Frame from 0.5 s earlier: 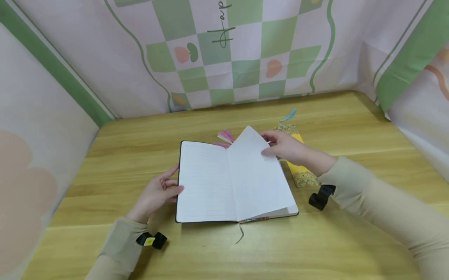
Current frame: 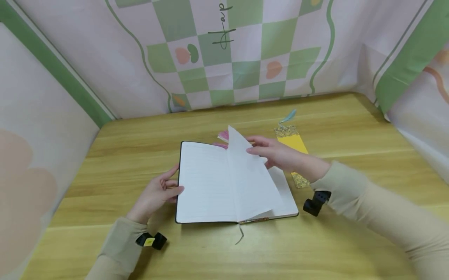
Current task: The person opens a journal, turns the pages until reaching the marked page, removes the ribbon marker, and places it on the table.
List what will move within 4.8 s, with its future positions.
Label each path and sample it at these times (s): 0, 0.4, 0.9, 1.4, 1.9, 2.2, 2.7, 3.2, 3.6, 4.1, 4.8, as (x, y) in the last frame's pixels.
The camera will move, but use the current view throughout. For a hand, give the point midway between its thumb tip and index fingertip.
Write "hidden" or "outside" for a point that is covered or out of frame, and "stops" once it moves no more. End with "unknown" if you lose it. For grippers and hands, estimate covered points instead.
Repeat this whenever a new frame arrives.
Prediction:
right hand: (255, 145) (240, 153) (226, 185) (224, 194) (234, 179) (248, 169) (262, 158) (265, 156) (271, 153) (270, 144) (240, 156)

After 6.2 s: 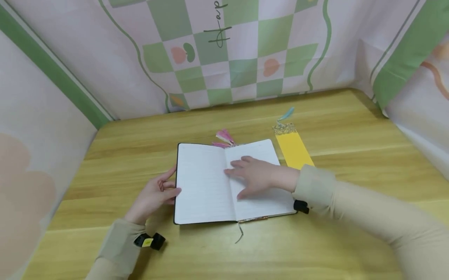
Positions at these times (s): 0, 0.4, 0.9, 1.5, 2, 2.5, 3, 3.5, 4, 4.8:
right hand: (240, 184) (258, 160) (262, 155) (263, 156) (270, 151) (265, 142) (244, 153) (228, 182) unknown

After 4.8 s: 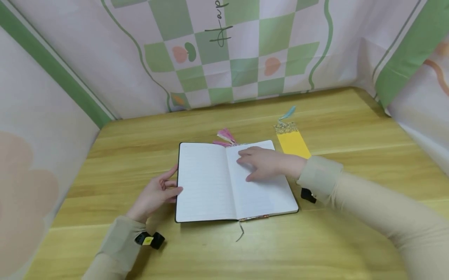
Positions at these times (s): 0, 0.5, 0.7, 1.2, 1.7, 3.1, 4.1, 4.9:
right hand: (252, 170) (257, 158) (261, 153) (264, 153) (271, 150) (224, 179) (250, 147) (257, 157)

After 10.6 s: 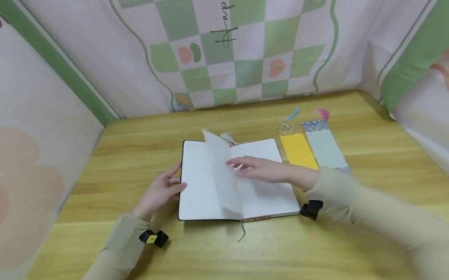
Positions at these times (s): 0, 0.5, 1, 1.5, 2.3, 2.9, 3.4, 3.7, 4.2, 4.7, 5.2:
right hand: (240, 166) (228, 189) (227, 193) (248, 174) (267, 155) (274, 149) (262, 140) (241, 161) (228, 187) (228, 192) (250, 182)

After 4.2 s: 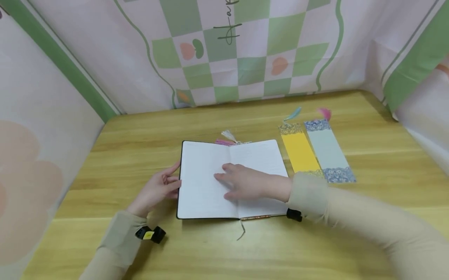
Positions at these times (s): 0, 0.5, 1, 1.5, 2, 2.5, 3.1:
right hand: (229, 185) (228, 190) (251, 180) (263, 159) (266, 154) (268, 157) (278, 147)

